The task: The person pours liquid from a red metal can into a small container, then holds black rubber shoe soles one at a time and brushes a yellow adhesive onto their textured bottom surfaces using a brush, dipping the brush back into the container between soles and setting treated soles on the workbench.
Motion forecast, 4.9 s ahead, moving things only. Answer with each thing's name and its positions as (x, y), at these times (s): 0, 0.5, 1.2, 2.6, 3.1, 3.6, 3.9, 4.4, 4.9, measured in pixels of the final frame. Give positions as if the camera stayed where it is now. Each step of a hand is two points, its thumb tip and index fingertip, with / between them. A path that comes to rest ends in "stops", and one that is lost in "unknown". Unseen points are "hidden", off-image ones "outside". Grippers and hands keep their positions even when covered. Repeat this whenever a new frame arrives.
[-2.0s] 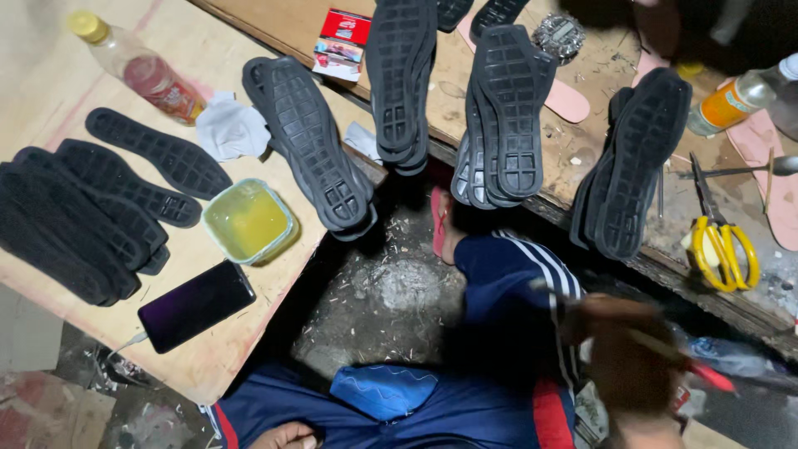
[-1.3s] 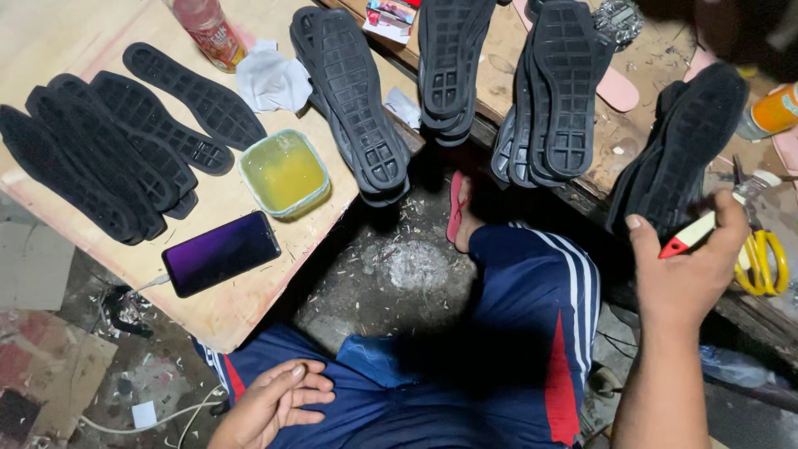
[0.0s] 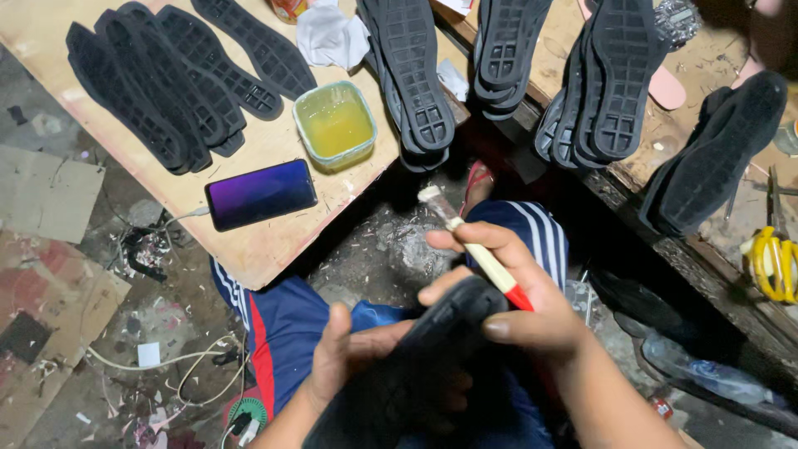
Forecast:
cream paintbrush with red tip: (479, 252) (429, 144) (378, 103) (419, 141) (407, 187) (389, 228) (414, 204) (387, 131) (351, 102)
black rubber shoe sole: (401, 374) (328, 330) (251, 237) (278, 312) (298, 310) (296, 322) (288, 329) (281, 327) (279, 330)
left hand: (333, 307)/(454, 327) (271, 302)/(344, 255) (165, 212)/(244, 156) (241, 333)/(290, 220) (280, 333)/(303, 213) (272, 341)/(316, 225) (245, 341)/(311, 229) (233, 316)/(291, 228) (241, 319)/(271, 233)
right hand: (495, 331)/(466, 223) (416, 209)/(418, 123) (361, 108)/(358, 99) (411, 145)/(399, 140) (378, 203)/(379, 186) (361, 239)/(361, 225) (390, 213)/(391, 201) (367, 148)/(364, 129) (335, 123)/(343, 108)

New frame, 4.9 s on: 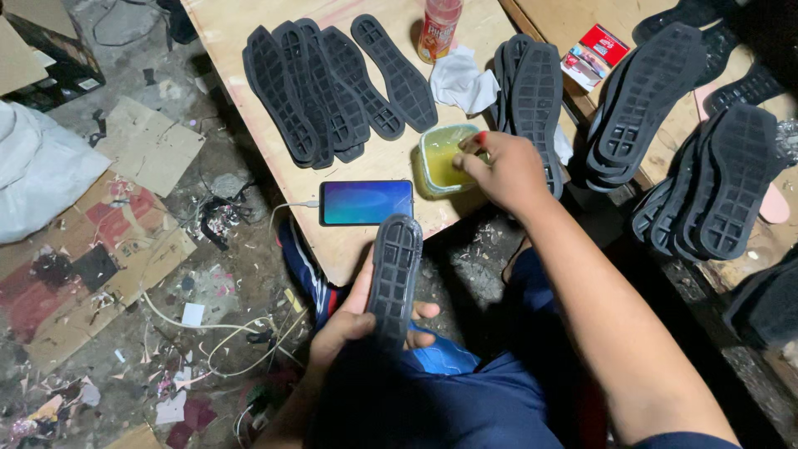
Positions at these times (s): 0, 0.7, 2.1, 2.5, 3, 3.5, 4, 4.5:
cream paintbrush with red tip: (475, 146) (559, 206) (522, 240) (534, 246) (545, 247) (494, 309) (501, 156) (489, 138)
black rubber shoe sole: (383, 331) (408, 330) (418, 332) (413, 329) (411, 327) (403, 320) (378, 313) (373, 301)
left hand: (367, 314)/(386, 242) (411, 326)/(421, 234) (419, 339)/(423, 245) (415, 332)/(416, 238) (411, 325)/(418, 234) (400, 314)/(416, 227) (342, 282)/(400, 245) (340, 313)/(385, 229)
right hand: (456, 161)/(465, 149) (546, 209)/(542, 196) (490, 247)/(502, 239) (501, 241)/(515, 235) (510, 249)/(523, 241) (470, 298)/(476, 285) (486, 165)/(491, 152) (473, 153)/(479, 140)

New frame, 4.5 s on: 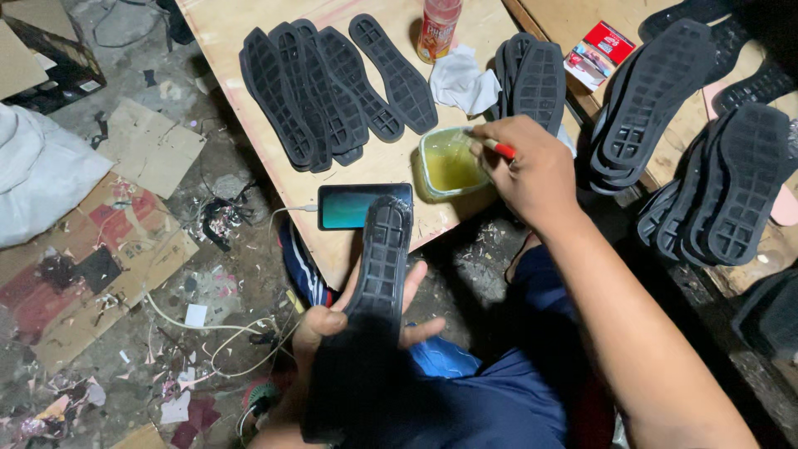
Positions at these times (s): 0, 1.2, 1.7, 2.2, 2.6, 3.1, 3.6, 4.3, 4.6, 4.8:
cream paintbrush with red tip: (489, 142) (510, 325) (500, 363) (548, 265) (523, 290) (496, 320) (485, 157) (506, 186) (604, 233) (547, 286)
black rubber shoe sole: (370, 312) (411, 307) (413, 303) (435, 318) (403, 280) (411, 273) (374, 271) (370, 251) (409, 249) (431, 258)
left hand: (336, 326)/(383, 236) (380, 318)/(428, 238) (383, 302)/(428, 227) (396, 334)/(449, 238) (359, 287)/(416, 214) (365, 291)/(419, 207) (321, 292)/(381, 201) (313, 262)/(382, 195) (353, 266)/(401, 176) (384, 283)/(423, 183)
right hand: (473, 158)/(479, 144) (484, 335)/(490, 317) (475, 375)/(478, 354) (517, 276)/(523, 259) (500, 300)/(501, 276) (466, 323)/(472, 302) (470, 173)/(477, 161) (496, 190)/(497, 178) (581, 246)/(574, 225) (517, 304)/(516, 275)

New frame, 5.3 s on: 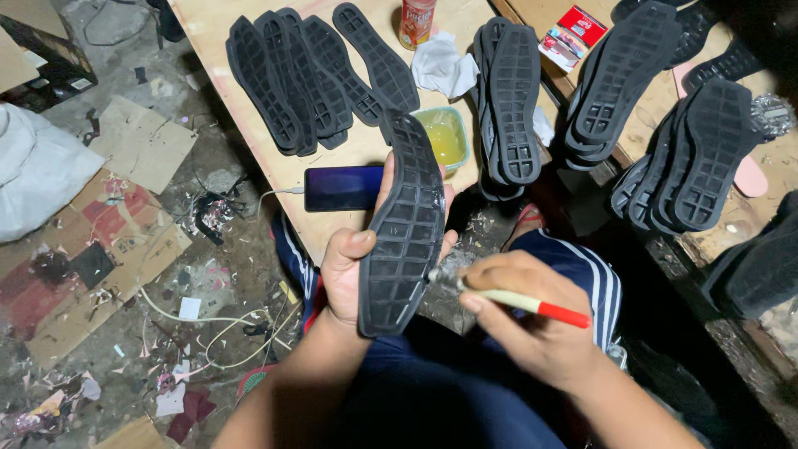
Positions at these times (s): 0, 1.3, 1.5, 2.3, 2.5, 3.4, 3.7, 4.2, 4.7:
cream paintbrush with red tip: (503, 296) (488, 317) (483, 344) (502, 342) (523, 346) (487, 288) (505, 265) (461, 135) (461, 147)
black rubber shoe sole: (408, 222) (457, 212) (449, 215) (434, 197) (439, 200) (461, 238) (448, 242) (349, 223) (326, 245)
left hand: (365, 236)/(402, 151) (423, 205)/(450, 148) (420, 200)/(446, 142) (392, 189)/(423, 134) (399, 194)/(433, 131) (396, 207)/(466, 181) (368, 202)/(450, 173) (209, 220)/(329, 146) (238, 218)/(330, 168)
right hand: (464, 299)/(473, 279) (462, 319)/(460, 296) (458, 344)/(450, 324) (476, 349)/(470, 330) (479, 346)/(483, 328) (449, 291)/(456, 270) (475, 258)/(486, 240) (448, 144)/(455, 130) (456, 151)/(458, 137)

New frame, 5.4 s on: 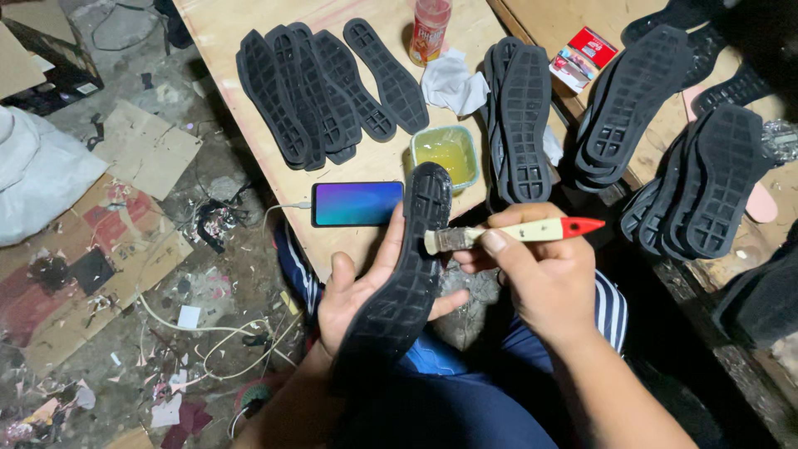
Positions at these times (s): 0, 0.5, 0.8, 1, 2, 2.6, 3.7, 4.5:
cream paintbrush with red tip: (514, 233) (487, 272) (471, 304) (466, 316) (505, 271) (450, 336) (505, 287) (582, 225)
black rubber shoe sole: (401, 282) (412, 278) (418, 264) (428, 258) (432, 260) (436, 248) (428, 290) (404, 305)
left hand: (333, 250)/(412, 203) (343, 253)/(416, 202) (346, 229)/(417, 185) (360, 218)/(430, 177) (362, 207)/(448, 180) (364, 200)/(436, 164) (353, 262)/(458, 223) (318, 292)/(432, 249)
right hand: (499, 238)/(499, 223) (465, 274)/(470, 266) (449, 299)/(458, 290) (438, 308)/(451, 294) (486, 283)/(489, 266) (427, 337)/(434, 319) (489, 285)/(493, 267) (553, 218)/(555, 220)

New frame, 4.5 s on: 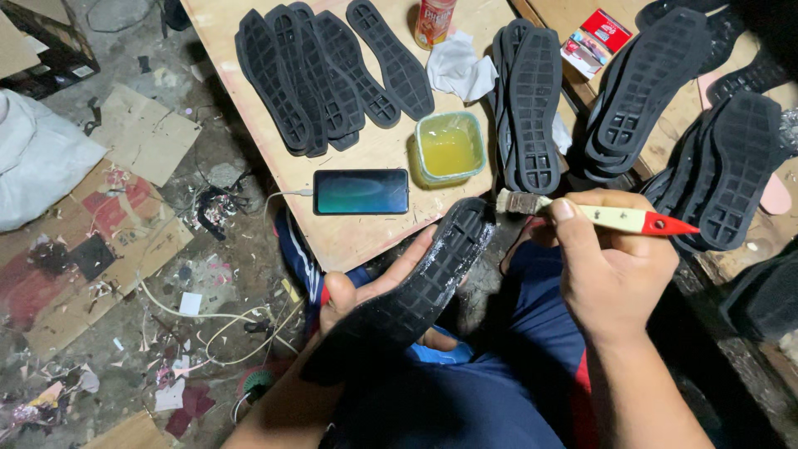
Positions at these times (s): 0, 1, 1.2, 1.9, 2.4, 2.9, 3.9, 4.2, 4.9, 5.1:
cream paintbrush with red tip: (595, 215) (548, 264) (536, 281) (524, 283) (453, 322) (471, 142) (507, 229) (456, 341) (519, 143) (473, 139)
black rubber shoe sole: (408, 296) (394, 294) (393, 295) (404, 296) (393, 287) (361, 271) (415, 248) (427, 230) (389, 220) (367, 229)
left hand: (320, 281)/(436, 239) (297, 287)/(422, 239) (296, 284)/(424, 242) (315, 296)/(434, 239) (334, 280)/(415, 236) (281, 247)/(376, 204) (370, 235)/(430, 187) (383, 213)/(439, 162) (322, 195)/(394, 140) (300, 220)/(368, 165)
right hand: (564, 207)/(566, 209) (519, 263)/(532, 252) (502, 282)/(512, 267) (495, 290)/(504, 275) (439, 316)/(438, 298) (456, 150)/(464, 138) (480, 245)/(480, 226) (430, 326)/(441, 312) (502, 157)/(507, 136) (460, 151)/(469, 136)

